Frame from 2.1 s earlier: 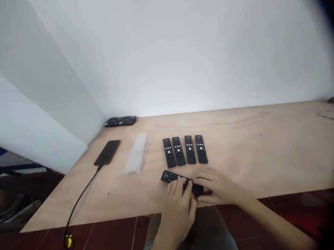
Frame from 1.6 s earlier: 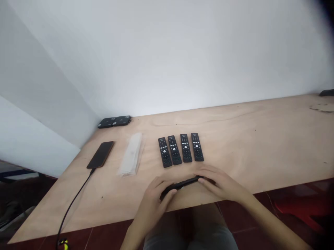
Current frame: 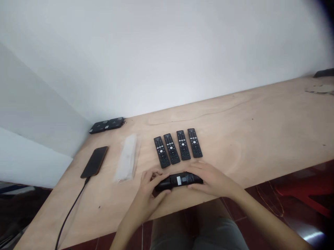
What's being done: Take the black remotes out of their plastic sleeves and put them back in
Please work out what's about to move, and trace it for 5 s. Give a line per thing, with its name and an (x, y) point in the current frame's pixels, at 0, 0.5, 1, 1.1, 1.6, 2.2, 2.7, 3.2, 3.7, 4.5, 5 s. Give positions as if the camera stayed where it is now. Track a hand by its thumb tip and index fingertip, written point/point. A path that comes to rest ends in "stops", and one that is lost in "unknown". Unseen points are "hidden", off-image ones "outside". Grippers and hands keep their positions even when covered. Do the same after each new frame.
black remote control: (179, 181) (181, 179) (181, 180) (181, 181) (181, 182) (178, 185) (176, 185) (171, 182) (154, 181) (150, 156) (149, 155)
black remote control: (162, 151) (162, 151) (162, 151) (162, 151) (162, 151) (162, 151) (162, 151) (162, 151) (162, 151) (162, 151) (164, 163)
left hand: (166, 188)/(169, 175) (156, 188)/(157, 175) (153, 194)/(156, 179) (154, 195)/(157, 179) (158, 196)/(162, 180) (167, 194)/(167, 184) (167, 193)/(170, 181) (148, 184)/(150, 175) (160, 184)/(156, 176) (151, 156)/(154, 149) (162, 179)/(173, 172)
right hand: (188, 188)/(181, 172) (190, 186)/(181, 174) (191, 187)/(182, 174) (191, 187)/(182, 174) (191, 189)/(181, 174) (186, 194)/(177, 178) (185, 189)/(176, 178) (183, 182)/(175, 175) (171, 199)/(167, 189) (172, 192)/(172, 190) (183, 176)/(169, 165)

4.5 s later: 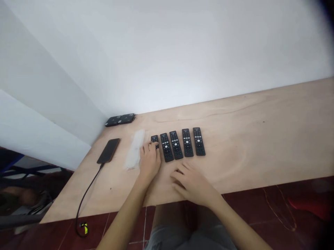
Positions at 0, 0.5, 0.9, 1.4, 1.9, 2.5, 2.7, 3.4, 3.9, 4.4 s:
black remote control: (166, 147) (168, 157) (183, 180) (186, 182) (177, 178) (180, 177) (180, 177) (180, 174) stops
left hand: (157, 150)/(160, 144) (165, 172)/(176, 166) (184, 202)/(198, 187) (171, 186)/(175, 177) (173, 180)/(174, 176) (175, 178)/(176, 171) (175, 178)/(176, 171) (167, 181)/(171, 169) (157, 182)/(157, 171) (159, 184)/(159, 172)
right hand: (174, 185)/(174, 183) (185, 171)/(173, 160) (193, 209)/(184, 183) (208, 193)/(192, 185) (193, 172)/(184, 168) (190, 185)/(181, 170) (190, 184)/(182, 171) (191, 182)/(183, 170) (192, 178)/(185, 167) (192, 179)/(185, 167)

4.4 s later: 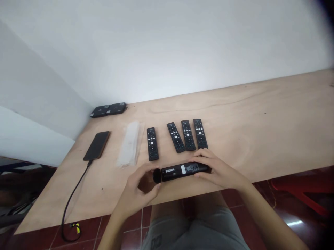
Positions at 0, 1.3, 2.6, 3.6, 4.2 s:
black remote control: (184, 169) (184, 173) (179, 165) (164, 142) (163, 141)
left hand: (158, 182)/(158, 169) (175, 182)/(179, 168) (159, 166)/(163, 160) (157, 167)/(160, 159) (158, 167)/(160, 157)
right hand: (195, 176)/(186, 163) (192, 181)/(184, 168) (187, 183)/(181, 168) (168, 170)/(160, 161) (168, 170)/(161, 158)

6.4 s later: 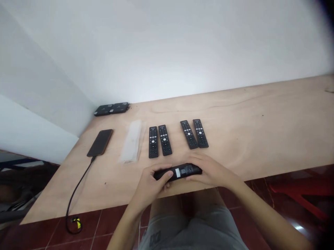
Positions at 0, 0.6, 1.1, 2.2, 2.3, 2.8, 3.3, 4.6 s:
black remote control: (178, 172) (184, 167) (185, 166) (183, 170) (183, 170) (183, 170) (183, 169) (184, 151)
left hand: (174, 170)/(172, 167) (172, 175)/(175, 163) (161, 177)/(161, 164) (174, 178)/(176, 169) (175, 179)/(178, 169) (176, 178)/(178, 167) (177, 177)/(182, 162) (164, 162)/(165, 152)
right hand: (186, 180)/(181, 167) (192, 173)/(187, 161) (192, 173)/(187, 159) (191, 179)/(184, 164) (191, 179)/(184, 164) (190, 179)/(184, 163) (190, 177)/(184, 161) (184, 162)/(184, 148)

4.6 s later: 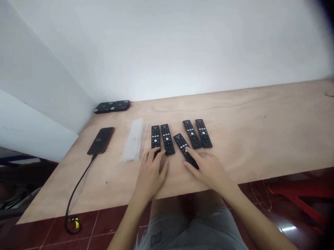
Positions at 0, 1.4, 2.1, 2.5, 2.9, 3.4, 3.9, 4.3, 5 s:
black remote control: (186, 151) (179, 139) stops
black remote control: (192, 134) (192, 134) (212, 164) (198, 175) (182, 172) (182, 172) (183, 171) stops
left hand: (166, 161)/(167, 152) (169, 163)/(169, 149) (168, 168)/(173, 155) (184, 182)/(186, 166) (173, 171)/(176, 170) (175, 173)/(174, 169) (172, 180)/(174, 168) (159, 181)/(162, 166) (159, 183)/(164, 167)
right hand: (186, 162)/(186, 148) (198, 158)/(187, 149) (217, 179)/(214, 170) (214, 183)/(204, 176) (192, 177)/(185, 163) (191, 178)/(183, 164) (192, 178)/(183, 165) stops

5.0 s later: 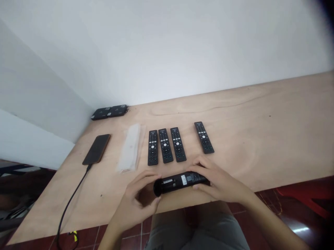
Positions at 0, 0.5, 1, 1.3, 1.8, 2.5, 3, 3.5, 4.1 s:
black remote control: (184, 181) (183, 181) (182, 183) (185, 184) (213, 167) (202, 161) (190, 145) stops
black remote control: (204, 138) (204, 138) (204, 138) (204, 138) (204, 138) (204, 138) (204, 138) (203, 138) (227, 161)
left hand: (157, 194)/(162, 177) (167, 192)/(168, 180) (175, 191)/(176, 183) (175, 192)/(179, 181) (168, 172)/(175, 162) (167, 171)/(172, 162) (169, 173)/(173, 161) (169, 173)/(175, 161) (168, 173)/(173, 167)
right hand: (194, 187)/(184, 174) (193, 188)/(183, 174) (192, 191)/(182, 176) (195, 189)/(185, 177) (219, 168)/(210, 161) (204, 175)/(198, 164) (194, 162)/(190, 148) (201, 154)/(197, 144) (229, 173)/(227, 165)

